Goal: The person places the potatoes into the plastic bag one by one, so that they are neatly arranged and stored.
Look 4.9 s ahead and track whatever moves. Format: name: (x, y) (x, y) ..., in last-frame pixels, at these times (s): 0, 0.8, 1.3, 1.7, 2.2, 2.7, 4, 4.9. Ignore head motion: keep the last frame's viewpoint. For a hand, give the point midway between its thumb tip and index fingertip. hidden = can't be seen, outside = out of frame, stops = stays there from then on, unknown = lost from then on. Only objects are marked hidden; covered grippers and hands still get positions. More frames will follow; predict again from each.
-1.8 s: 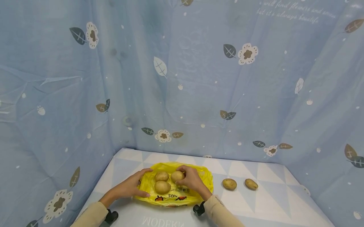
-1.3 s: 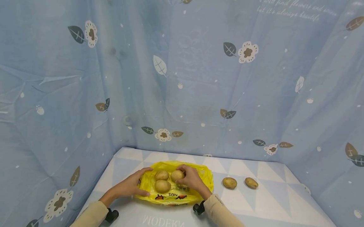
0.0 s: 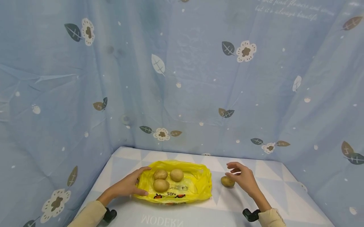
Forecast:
yellow-brown potato: (227, 182) (227, 182) (227, 182) (227, 181) (228, 181) (230, 179) (224, 176) (214, 177)
right hand: (225, 170) (232, 178) (228, 181) (225, 181) (226, 182) (228, 181) (222, 178) (212, 178)

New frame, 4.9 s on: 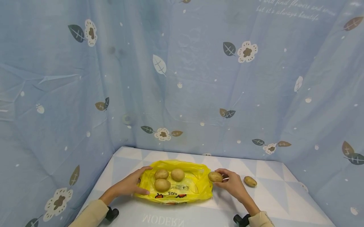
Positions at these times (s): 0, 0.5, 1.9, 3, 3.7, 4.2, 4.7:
yellow-brown potato: (216, 177) (210, 177) (195, 175) (183, 182) (179, 185) stops
right hand: (213, 178) (207, 178) (193, 177) (180, 183) (176, 187) (175, 187) (180, 182)

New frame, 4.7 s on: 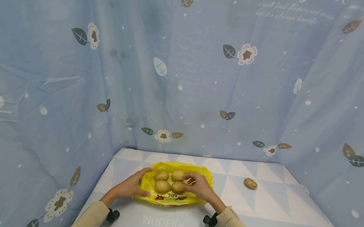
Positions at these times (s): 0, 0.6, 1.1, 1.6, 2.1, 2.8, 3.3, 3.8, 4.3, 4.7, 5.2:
yellow-brown potato: (250, 183) (250, 183) (250, 183) (250, 183) (250, 183) (251, 183) (251, 183) (249, 181) (241, 178) (234, 177) (225, 177)
right hand: (180, 184) (207, 176) (229, 176) (242, 179) (248, 182) (249, 183) (248, 183) (246, 181) (238, 178) (230, 177) (222, 177)

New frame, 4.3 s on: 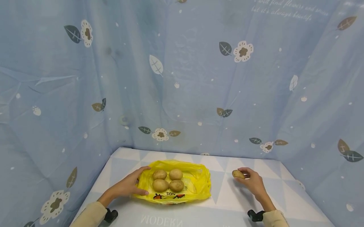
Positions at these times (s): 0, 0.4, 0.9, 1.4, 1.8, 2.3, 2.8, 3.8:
yellow-brown potato: (238, 175) (231, 174) (222, 174) (213, 173) (206, 173) (199, 174) (194, 176) (190, 181)
right hand: (235, 175) (228, 174) (219, 174) (210, 174) (203, 173) (195, 174) (190, 177) (186, 182)

